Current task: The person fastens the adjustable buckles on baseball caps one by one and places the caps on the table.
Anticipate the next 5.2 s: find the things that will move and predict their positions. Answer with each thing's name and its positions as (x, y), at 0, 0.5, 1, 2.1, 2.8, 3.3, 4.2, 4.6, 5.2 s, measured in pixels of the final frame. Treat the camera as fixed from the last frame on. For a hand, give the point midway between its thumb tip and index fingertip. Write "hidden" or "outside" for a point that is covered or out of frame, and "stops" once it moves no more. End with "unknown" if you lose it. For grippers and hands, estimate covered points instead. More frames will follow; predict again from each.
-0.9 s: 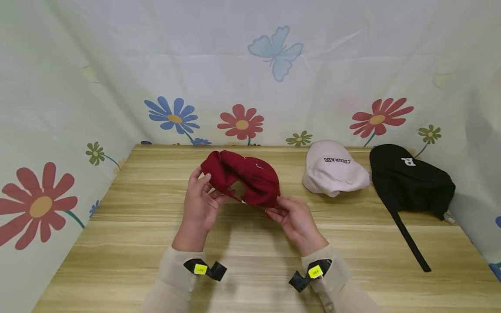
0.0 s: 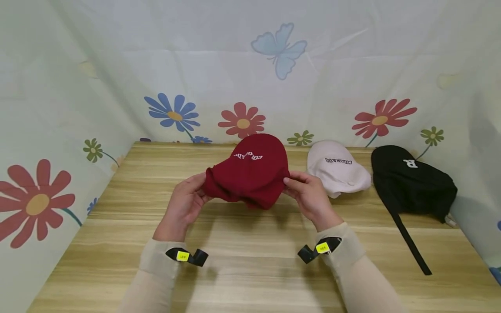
red baseball cap: (250, 172) (246, 163) (234, 160) (225, 173) stops
left hand: (205, 174) (207, 181) (197, 173) (190, 181) (189, 182) (190, 171) (249, 161) (269, 171) (287, 177)
right hand: (278, 177) (274, 166) (260, 165) (248, 176) (248, 176) (254, 173) (298, 162) (327, 166) (362, 168)

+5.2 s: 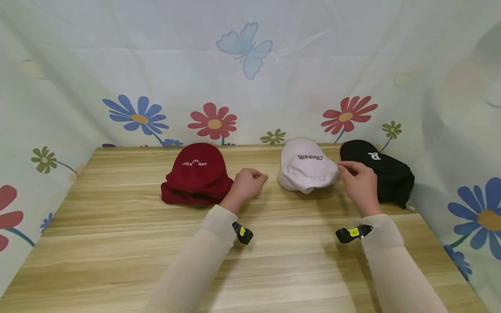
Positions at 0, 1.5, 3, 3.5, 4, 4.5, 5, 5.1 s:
pale pink baseball cap: (308, 166) (306, 165) (300, 161) (295, 160) stops
left hand: (261, 176) (276, 170) (278, 168) (280, 172) (284, 171) stops
right hand: (331, 163) (326, 169) (321, 157) (318, 157) (315, 161) (310, 168) (310, 172) (307, 175)

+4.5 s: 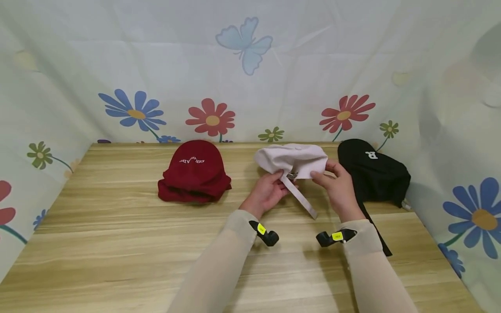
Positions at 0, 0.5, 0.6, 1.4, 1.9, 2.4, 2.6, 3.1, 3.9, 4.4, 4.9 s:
pale pink baseball cap: (292, 161) (292, 160) (291, 160) (293, 160) (291, 161) (282, 158) (280, 158) (283, 157) (279, 152) (277, 152) (279, 148)
left hand: (280, 170) (280, 166) (280, 166) (282, 170) (278, 175) (263, 176) (257, 173) (255, 171) (249, 169) stops
right hand: (308, 167) (308, 170) (306, 174) (283, 176) (286, 175) (290, 173) (291, 172) (292, 166) (285, 164) stops

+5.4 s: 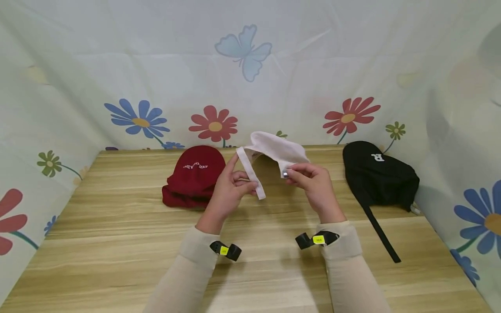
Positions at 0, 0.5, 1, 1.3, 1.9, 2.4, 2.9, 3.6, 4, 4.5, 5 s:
pale pink baseball cap: (276, 150) (268, 156) (262, 157) (261, 157) (257, 158) (256, 159) (256, 160) stops
left hand: (246, 166) (240, 165) (237, 163) stops
right hand: (282, 170) (275, 173) (271, 176) (270, 177) (266, 177) (265, 178) stops

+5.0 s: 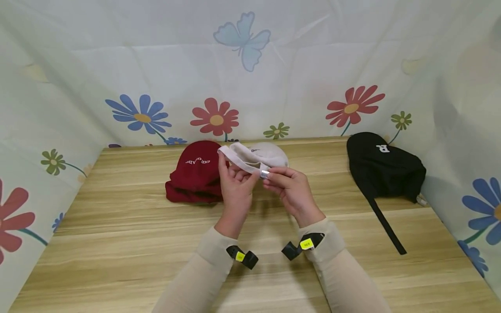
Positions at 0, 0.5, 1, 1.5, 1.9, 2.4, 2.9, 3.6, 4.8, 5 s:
left hand: (236, 159) (237, 160) (237, 162) (237, 162) (236, 162) (236, 163) (238, 164) (240, 163) (254, 171) (254, 171)

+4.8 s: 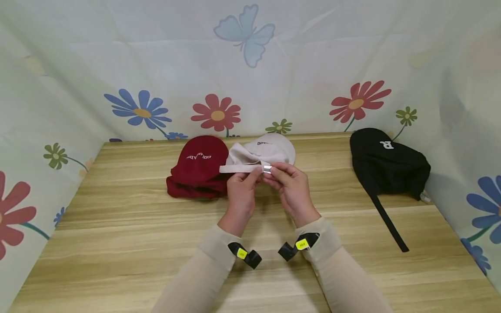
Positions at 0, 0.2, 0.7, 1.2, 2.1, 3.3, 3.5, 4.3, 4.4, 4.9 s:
left hand: (256, 166) (256, 167) (257, 167) (257, 168) (258, 169) (252, 165) (243, 162) (233, 162) (233, 163) (236, 158)

